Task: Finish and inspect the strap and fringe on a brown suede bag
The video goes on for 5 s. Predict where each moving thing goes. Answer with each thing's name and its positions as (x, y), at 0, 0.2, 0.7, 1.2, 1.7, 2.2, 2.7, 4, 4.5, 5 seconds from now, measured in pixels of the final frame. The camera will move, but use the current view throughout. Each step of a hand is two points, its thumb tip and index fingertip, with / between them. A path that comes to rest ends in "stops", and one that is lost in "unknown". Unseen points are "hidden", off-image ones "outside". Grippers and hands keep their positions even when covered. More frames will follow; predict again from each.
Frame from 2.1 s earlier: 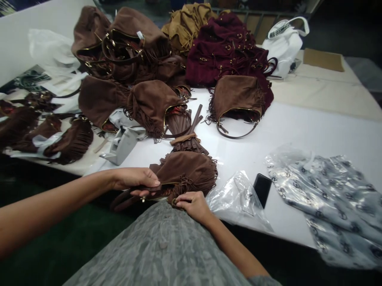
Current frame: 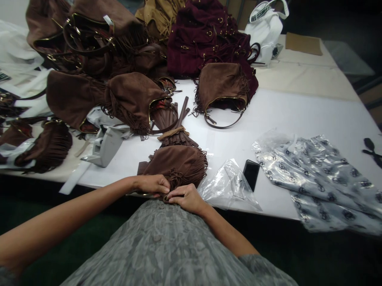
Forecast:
brown suede fringed bag: (175, 169) (175, 168) (175, 167) (175, 168) (175, 169) (174, 168) (171, 164) hidden hidden (153, 187)
left hand: (171, 192)/(161, 197) (171, 190)/(160, 195) (171, 190)/(160, 195) (168, 197)/(159, 201) (169, 194)/(157, 199) (170, 195)/(162, 190) (162, 181)/(154, 181) unknown
right hand: (168, 201)/(166, 200) (168, 200)/(167, 200) (168, 201)/(167, 199) (169, 198)/(167, 197) (169, 194)/(172, 199) (171, 182)/(172, 189) (163, 171)/(164, 179) (115, 131)/(104, 106) (108, 143)/(98, 120) (145, 195)/(147, 204)

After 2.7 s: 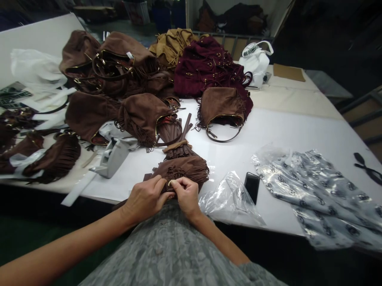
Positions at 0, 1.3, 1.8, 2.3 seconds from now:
brown suede fringed bag: (179, 174) hidden hidden (163, 195)
right hand: (173, 180)/(172, 188) (134, 143)/(129, 123) (128, 154)/(121, 134) (156, 202)/(155, 212)

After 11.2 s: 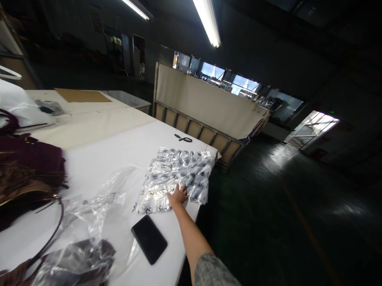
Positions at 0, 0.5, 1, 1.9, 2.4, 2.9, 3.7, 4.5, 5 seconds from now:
brown suede fringed bag: (24, 187) (24, 187) (24, 187) (24, 187) (24, 187) outside outside hidden hidden
right hand: (168, 194)/(177, 184) (155, 187)/(159, 180) (123, 259)/(118, 257) outside outside outside/(9, 273) unknown

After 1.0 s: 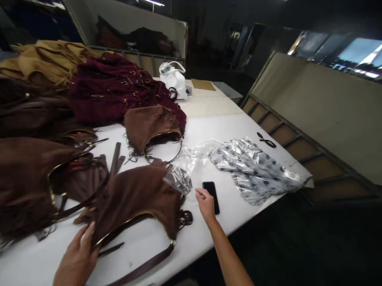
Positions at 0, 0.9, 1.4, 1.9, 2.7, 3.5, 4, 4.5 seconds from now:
brown suede fringed bag: hidden (130, 205) (128, 208) (125, 212) (116, 221) (113, 279) outside outside
brown suede fringed bag: (152, 127) (152, 127) (152, 127) (152, 128) (139, 125) (94, 233) (101, 228) (106, 224)
right hand: (199, 192)/(196, 189) (171, 221)/(176, 203) (173, 185)/(170, 180) (161, 163)/(163, 160) (115, 124)/(122, 117) outside outside outside

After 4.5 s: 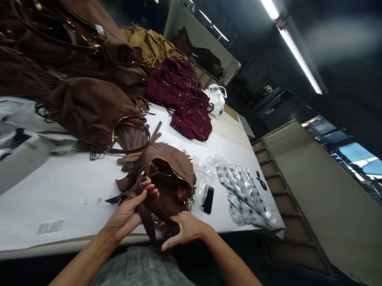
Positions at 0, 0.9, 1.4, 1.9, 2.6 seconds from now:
brown suede fringed bag: (156, 205) (169, 186) (166, 191) (196, 184) (209, 134)
brown suede fringed bag: (167, 171) (187, 157) (186, 161) (206, 164) (222, 125)
left hand: (147, 193)/(149, 184) (137, 145)/(145, 136) (143, 146)/(148, 136) unknown
right hand: (161, 257)/(160, 226) (184, 216)/(192, 177) (174, 221)/(185, 180) (208, 166)/(205, 163) (206, 142)/(203, 140)

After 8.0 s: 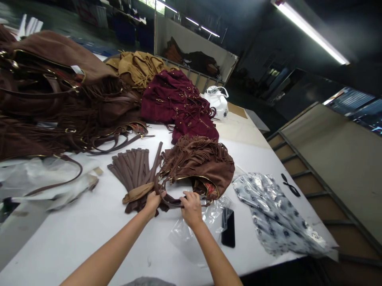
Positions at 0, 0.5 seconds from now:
left hand: (168, 192)/(165, 191) (175, 216)/(175, 208)
right hand: (183, 205)/(179, 201) (179, 214)/(175, 194)

